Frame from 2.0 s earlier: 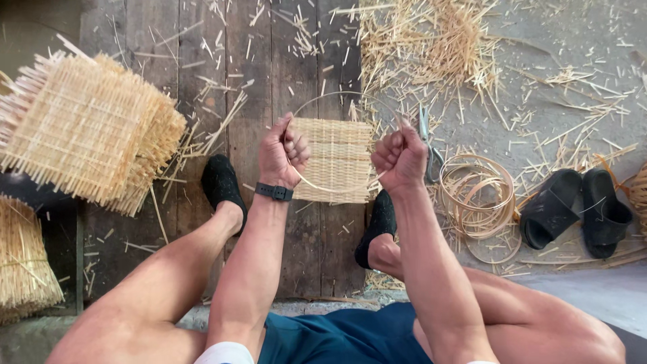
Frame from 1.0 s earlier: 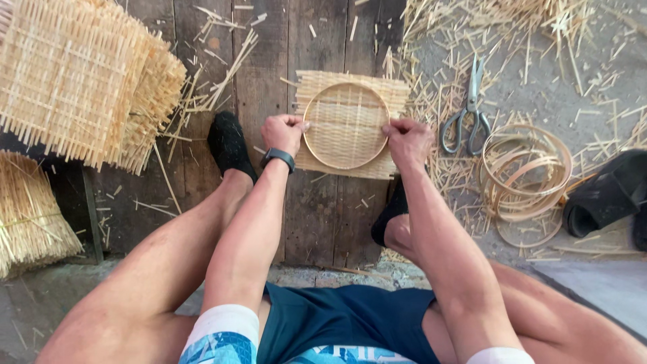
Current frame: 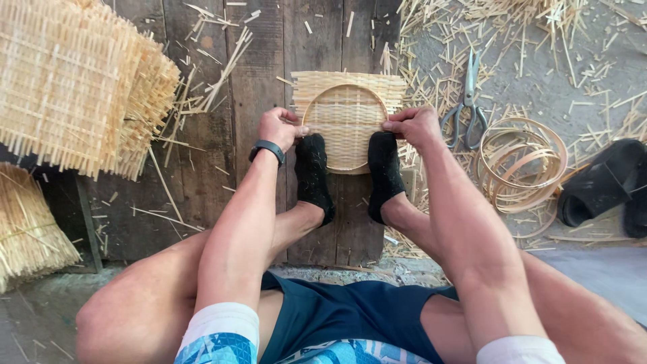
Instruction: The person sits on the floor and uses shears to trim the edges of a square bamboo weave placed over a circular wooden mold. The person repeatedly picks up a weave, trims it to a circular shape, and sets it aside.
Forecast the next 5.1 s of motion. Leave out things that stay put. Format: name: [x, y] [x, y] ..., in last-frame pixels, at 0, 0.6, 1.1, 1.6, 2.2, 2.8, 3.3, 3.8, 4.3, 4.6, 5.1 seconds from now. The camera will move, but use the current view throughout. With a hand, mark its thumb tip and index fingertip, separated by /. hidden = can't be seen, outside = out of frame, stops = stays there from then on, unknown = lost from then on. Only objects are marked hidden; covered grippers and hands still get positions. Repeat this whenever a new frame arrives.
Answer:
bamboo rim hoop: [345, 127] [357, 120] [349, 135] [336, 125] [339, 130] [346, 126] [355, 135] [355, 139] [355, 138] [360, 143] [362, 144]
woven bamboo sheet: [346, 121] [361, 112] [349, 134] [337, 125] [341, 129] [346, 126] [353, 135] [353, 138] [355, 136] [360, 141] [363, 143]
round wooden mold: hidden hidden hidden hidden [340, 128] [348, 123] [356, 134] [355, 137] [357, 137] [361, 143] [364, 143]
metal shears: [468, 105] [468, 105] [468, 105] [468, 105] [457, 115] [415, 161] [401, 135] [404, 129] [410, 130] [405, 127] [457, 110]
left hand: [306, 128]/[295, 120] [350, 85]/[351, 82] [346, 87]/[339, 100] [337, 120]/[322, 103] [345, 154]/[326, 114] [366, 134]/[338, 96] [373, 153]/[359, 106] [360, 167]/[374, 116] [365, 162]/[364, 109] [363, 167]/[377, 117] [371, 123]/[342, 79]
right hand: [383, 124]/[387, 119] [328, 156]/[326, 111] [360, 91]/[363, 103] [455, 59]/[452, 56] [438, 149]/[463, 137] [403, 171]/[420, 168] [409, 148]/[428, 138] [415, 141]/[430, 132] [425, 135]/[438, 132] [412, 141]/[432, 126] [442, 140]/[470, 126]

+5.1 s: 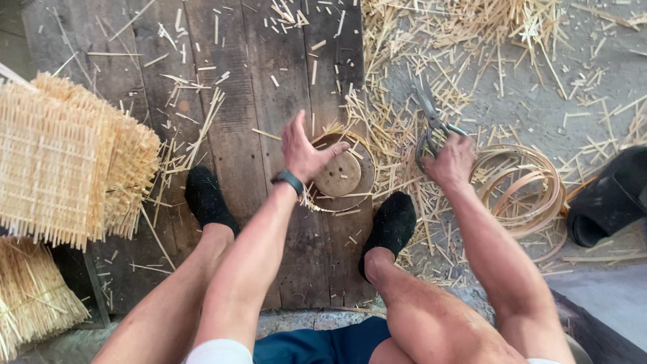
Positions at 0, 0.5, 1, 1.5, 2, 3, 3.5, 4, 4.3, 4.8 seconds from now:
woven bamboo sheet: [338, 172] [349, 172] [343, 177] [336, 166] [339, 166] [326, 165] stops
metal shears: [434, 123] [432, 121] [432, 121] [422, 149] [395, 155] [398, 151] [384, 142] [378, 143] [392, 147] [384, 144]
left hand: [343, 151]/[309, 113] [359, 147]/[353, 135] [354, 152]/[329, 117] [365, 175]/[329, 141] [366, 180]/[337, 142] [358, 179]/[324, 136] [344, 189]/[344, 141] [354, 185]/[337, 140] [344, 194]/[344, 147] [351, 195]/[351, 153]
right hand: [422, 156]/[450, 138] [370, 158]/[378, 155] [401, 147]/[406, 147] [424, 175]/[433, 168] [405, 164]/[419, 146] [407, 159]/[426, 151] [395, 156]/[413, 138] [387, 160]/[406, 138] [403, 150]/[420, 141] [393, 159]/[413, 134]

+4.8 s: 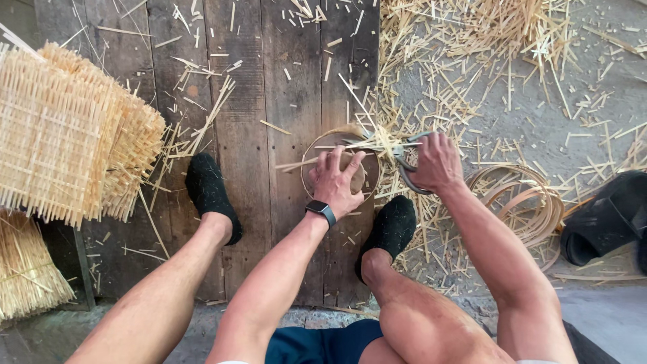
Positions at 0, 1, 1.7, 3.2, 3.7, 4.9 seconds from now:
bamboo rim hoop: [340, 167] [353, 176] [360, 178] [349, 159] [370, 154] [391, 154]
woven bamboo sheet: [340, 167] [353, 176] [360, 178] [349, 159] [370, 154] [391, 154]
round wooden mold: [341, 169] [352, 182] [358, 185] [348, 161] [382, 160] [400, 158]
metal shears: [394, 149] [471, 125] stops
left hand: [359, 197]/[364, 154] [363, 157]/[347, 133] [374, 140]/[363, 141] [337, 192]/[339, 189] [354, 163]/[352, 144] [380, 158]/[372, 141]
right hand: [403, 165]/[426, 142] [401, 162]/[407, 156] [388, 162]/[392, 160] [372, 183]/[373, 184] [369, 171]/[402, 149] [381, 166]/[408, 147]

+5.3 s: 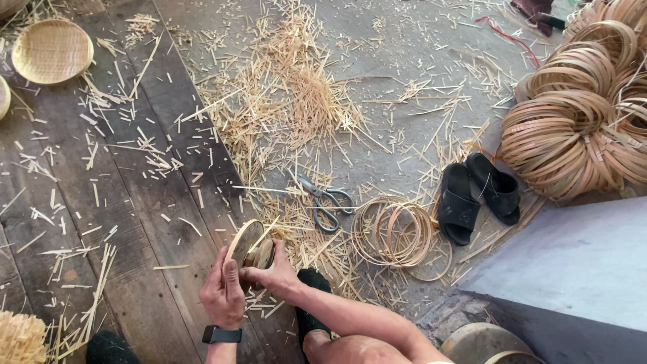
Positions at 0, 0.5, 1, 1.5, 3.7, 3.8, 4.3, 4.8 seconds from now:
bamboo rim hoop: [244, 253] [242, 261] [209, 281] [235, 302] [126, 70] stops
woven bamboo sheet: [244, 253] [242, 261] [209, 281] [235, 302] [126, 70] stops
round wooden mold: [260, 255] [261, 262] [396, 125] [348, 235] [221, 270] [221, 270] hidden hidden
woven bamboo sheet: hidden hidden hidden hidden hidden [29, 273] [222, 286] [219, 286]
left hand: [234, 262]/[223, 248] [222, 264]/[219, 252] [176, 307]/[183, 299] [219, 332]/[224, 336] unknown
right hand: [242, 273]/[266, 243] [252, 276]/[264, 246] [435, 113]/[410, 141] [364, 239]/[359, 234] [278, 261]/[271, 266] [281, 254]/[270, 263] [254, 277]/[256, 270] [245, 276]/[250, 264]

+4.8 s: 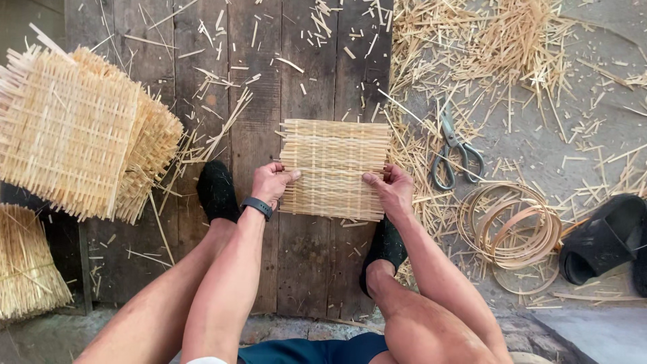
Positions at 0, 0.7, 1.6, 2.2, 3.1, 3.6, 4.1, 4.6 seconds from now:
woven bamboo sheet: [334, 169] [334, 162] [341, 156] stops
bamboo rim hoop: hidden hidden [548, 240] [535, 237] [458, 232] [428, 278] [377, 167] [359, 192]
small bunch of bamboo hoops: [510, 225] [510, 225] [525, 225] [538, 229] [527, 237] [525, 217] stops
left hand: [297, 172]/[293, 168] [328, 202]/[326, 203] [394, 238]/[387, 229] [503, 252]/[503, 246] [464, 200]/[465, 203] [384, 155]/[381, 213] [294, 127]/[326, 146] [321, 128]/[317, 151]
right hand: [364, 175]/[372, 167] [365, 170]/[378, 163] [572, 250]/[570, 257] [547, 245]/[538, 245] [537, 243]/[560, 232] [397, 232]/[401, 229] [467, 137]/[440, 134] [428, 143]/[426, 177]

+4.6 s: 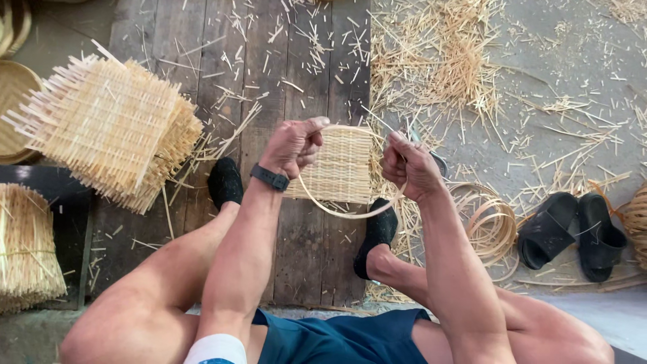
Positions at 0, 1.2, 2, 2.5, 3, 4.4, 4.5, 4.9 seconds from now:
round wooden mold: hidden hidden hidden hidden hidden [314, 144] [311, 162] [322, 177]
metal shears: [425, 151] [425, 151] [425, 151] [425, 151] [425, 151] [425, 151] [425, 151] [408, 179]
woven bamboo sheet: [334, 165] [334, 165] [334, 165] [334, 165] [332, 155] [313, 148] [316, 164] [324, 177]
bamboo rim hoop: [349, 172] [324, 171] [323, 170] [323, 171] [330, 163] [314, 150] [311, 164] [322, 178]
left hand: [322, 121]/[318, 138] [292, 169]/[289, 163] [292, 169]/[287, 165] [292, 170]/[286, 169] [327, 137]/[326, 128] [308, 172]/[314, 165] [304, 188]/[310, 182] [341, 187]/[316, 152]
right hand: [398, 134]/[398, 160] [355, 168]/[359, 164] [355, 170]/[360, 167] [355, 174]/[358, 171] [308, 201]/[312, 161] [423, 147]/[425, 149] [411, 170]/[412, 170] [406, 200]/[420, 189]

